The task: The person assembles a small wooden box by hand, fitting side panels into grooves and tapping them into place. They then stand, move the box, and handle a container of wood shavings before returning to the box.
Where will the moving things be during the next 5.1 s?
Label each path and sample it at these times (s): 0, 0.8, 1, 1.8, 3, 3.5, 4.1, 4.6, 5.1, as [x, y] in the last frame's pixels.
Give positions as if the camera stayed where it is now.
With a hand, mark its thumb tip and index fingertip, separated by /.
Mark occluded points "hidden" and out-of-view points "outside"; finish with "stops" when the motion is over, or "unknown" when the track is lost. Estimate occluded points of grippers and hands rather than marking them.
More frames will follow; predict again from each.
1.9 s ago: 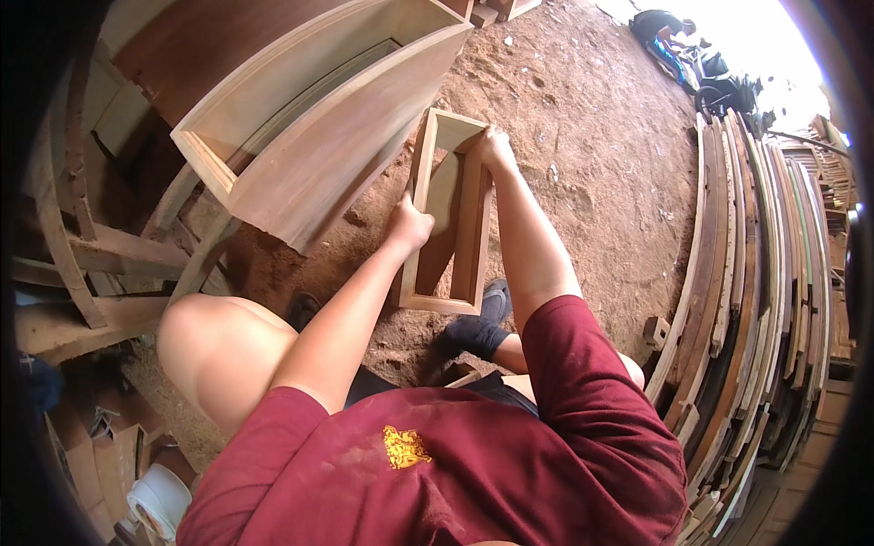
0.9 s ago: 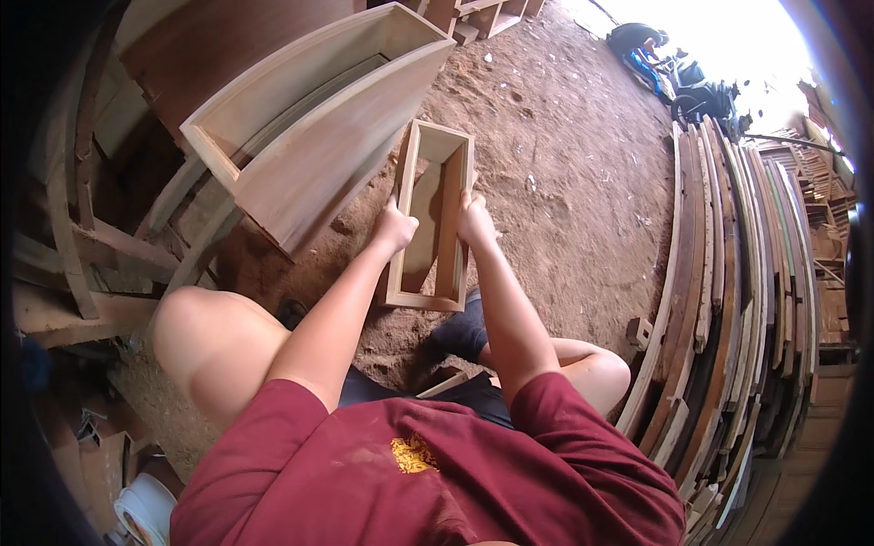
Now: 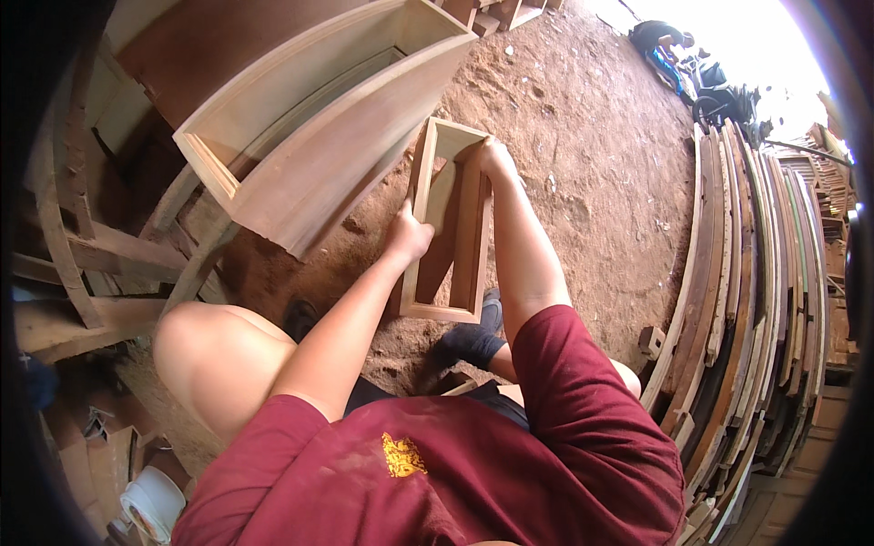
small piece of sandpaper: hidden [471, 175] [469, 229] [472, 178] [469, 235] [468, 252] [467, 272] [469, 199] [473, 150]
right hand: [479, 139]/[486, 143] [470, 175]/[482, 181] [465, 229]/[478, 227] [469, 177]/[479, 175] [466, 236]/[482, 230] [469, 137]/[479, 145] [463, 274]/[481, 260] [466, 199]/[480, 202] [468, 151]/[482, 156]

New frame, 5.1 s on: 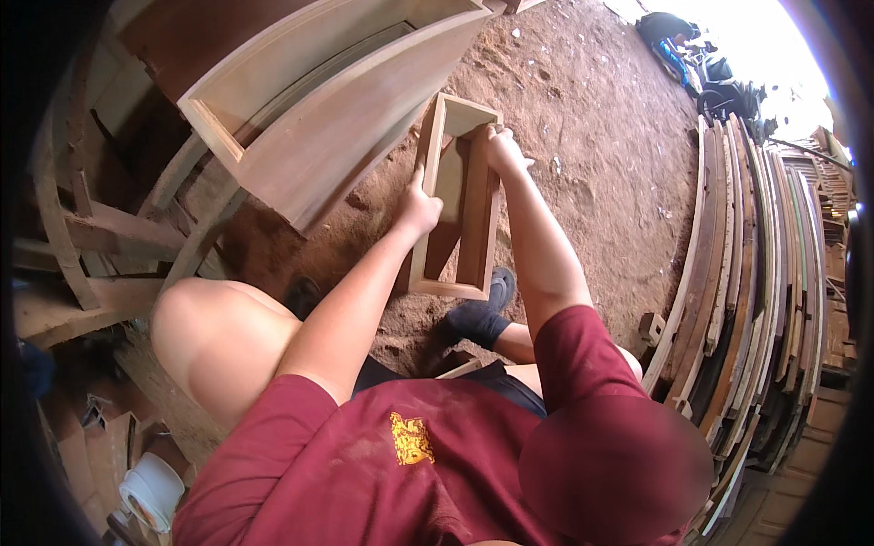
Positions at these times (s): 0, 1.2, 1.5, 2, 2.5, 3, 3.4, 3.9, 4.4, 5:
small piece of sandpaper: [493, 130] [496, 186] hidden hidden hidden [491, 185] [488, 211] hidden hidden hidden
left hand: [431, 201]/[415, 161] [429, 200]/[413, 159] [431, 201]/[414, 160] [430, 205]/[414, 166] [428, 204]/[412, 167] [425, 202]/[409, 186] [428, 203]/[412, 187] [425, 203]/[405, 182] [433, 203]/[412, 180] [424, 207]/[404, 185]
right hand: [489, 130]/[502, 136] [489, 194]/[491, 180] [496, 114]/[502, 128] [497, 107]/[507, 117] [491, 110]/[498, 118] [490, 183]/[498, 181] [486, 209]/[496, 202] [489, 107]/[491, 117] [499, 108]/[503, 115] [492, 120]/[499, 130]

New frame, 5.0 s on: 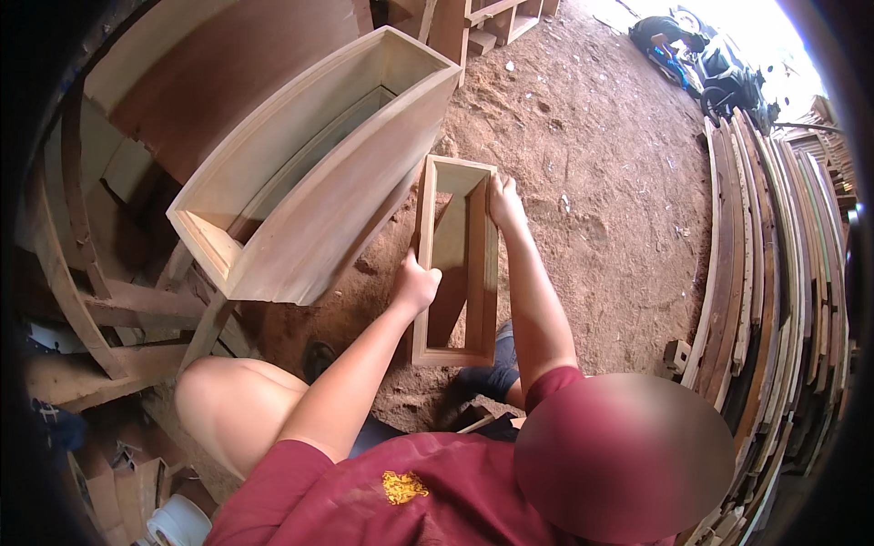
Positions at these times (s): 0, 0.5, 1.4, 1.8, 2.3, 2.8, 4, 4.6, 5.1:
right hand: [499, 173]/[509, 180] [496, 173]/[505, 182] [499, 156]/[507, 167] [502, 154]/[509, 166] [498, 161]/[505, 172] [498, 167]/[505, 176] [494, 166]/[497, 168] [489, 170]/[496, 174] [497, 185]/[500, 189]

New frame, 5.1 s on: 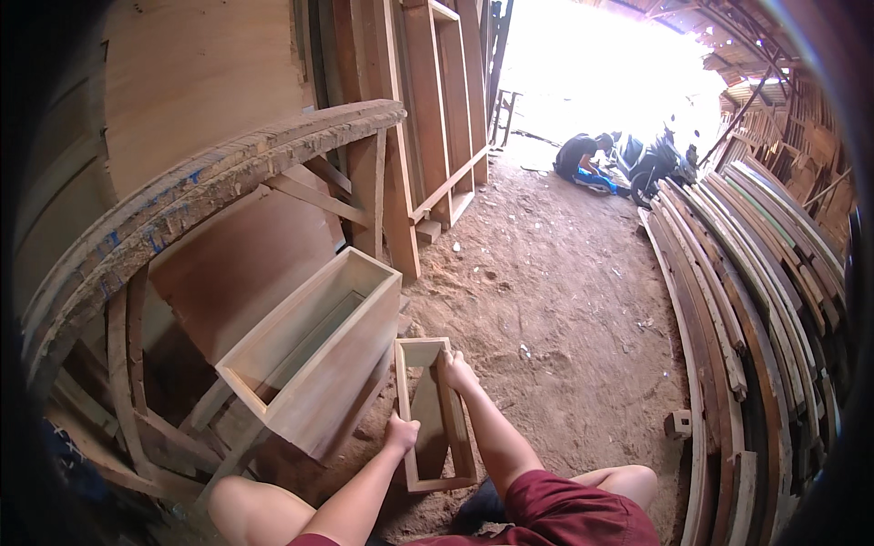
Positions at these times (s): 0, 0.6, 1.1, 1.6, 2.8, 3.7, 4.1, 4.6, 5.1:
small wooden box: [434, 414] [431, 412] [432, 416] [429, 432] [432, 433] [424, 434] [437, 428] stops
small piece of sandpaper: [448, 355] [467, 433] [468, 418] hidden hidden hidden hidden hidden hidden
left hand: [416, 423]/[400, 410] [415, 417]/[400, 404] [414, 422]/[397, 403] [412, 441]/[391, 423] stops
right hand: [448, 353]/[453, 355] [466, 430]/[469, 432] [465, 416]/[471, 416] [452, 360]/[458, 362] [448, 352]/[456, 358] [447, 345]/[453, 352] [456, 341]/[456, 352] [445, 340]/[452, 348] [447, 344]/[456, 351]

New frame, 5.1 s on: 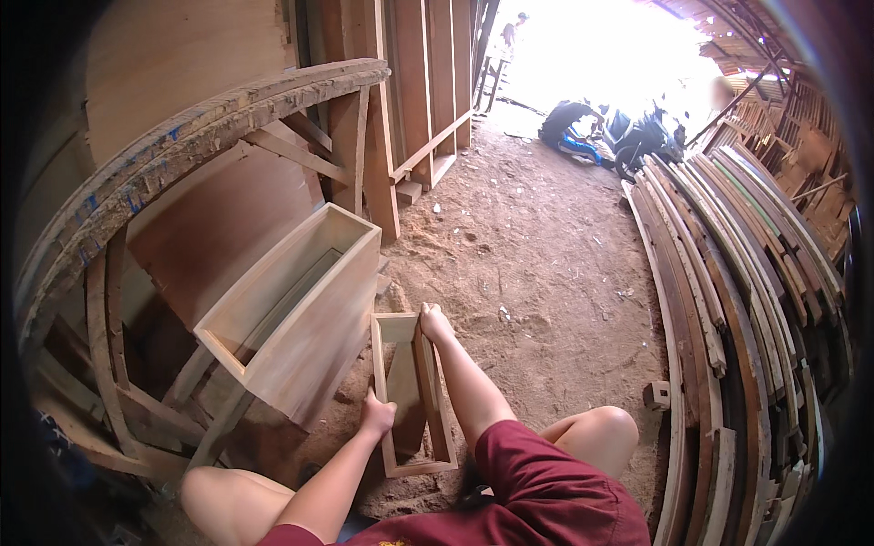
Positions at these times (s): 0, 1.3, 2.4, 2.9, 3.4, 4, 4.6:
right hand: [424, 305]/[433, 312] [423, 314]/[434, 315] [425, 305]/[432, 296] [434, 340]/[440, 326] [426, 324]/[442, 316] [423, 310]/[436, 302] [426, 318]/[439, 311]

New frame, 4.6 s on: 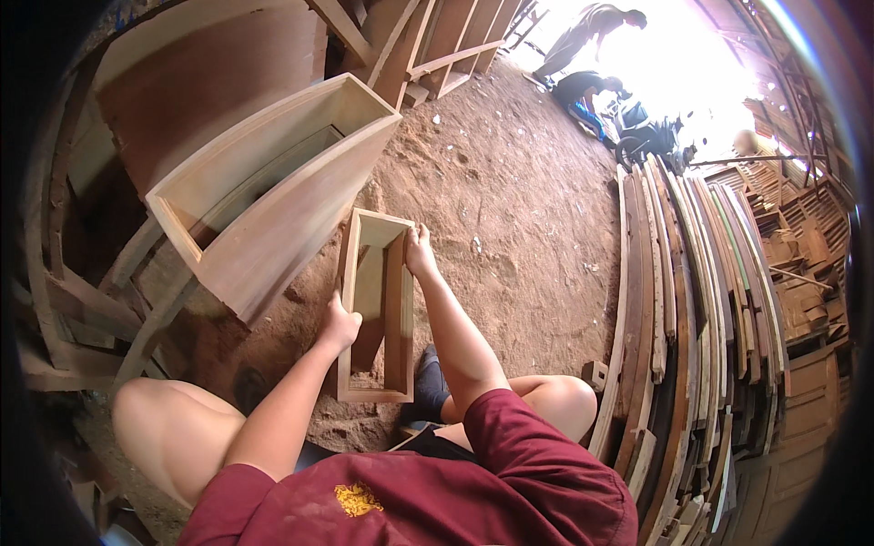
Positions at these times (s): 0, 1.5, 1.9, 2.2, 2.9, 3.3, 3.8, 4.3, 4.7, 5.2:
small piece of sandpaper: hidden hidden [418, 246] [413, 240] [419, 269] [417, 362] [423, 291] [438, 318] [412, 327] [416, 332]
left hand: [354, 315]/[334, 289] [362, 313]/[345, 289] [357, 312]/[339, 288] [354, 314]/[334, 287] [362, 310]/[344, 284] [361, 303]/[346, 275] [365, 302]/[349, 275] [379, 307]/[368, 263] [366, 315]/[361, 263] [389, 324]/[386, 273]
right hand: [412, 228]/[425, 224] [422, 214]/[428, 213] [417, 242]/[423, 237] [413, 234]/[422, 231] [420, 266]/[429, 260] [413, 360]/[431, 342] [421, 288]/[432, 288] [436, 305]/[438, 314] [414, 314]/[410, 323] [411, 329]/[415, 337]

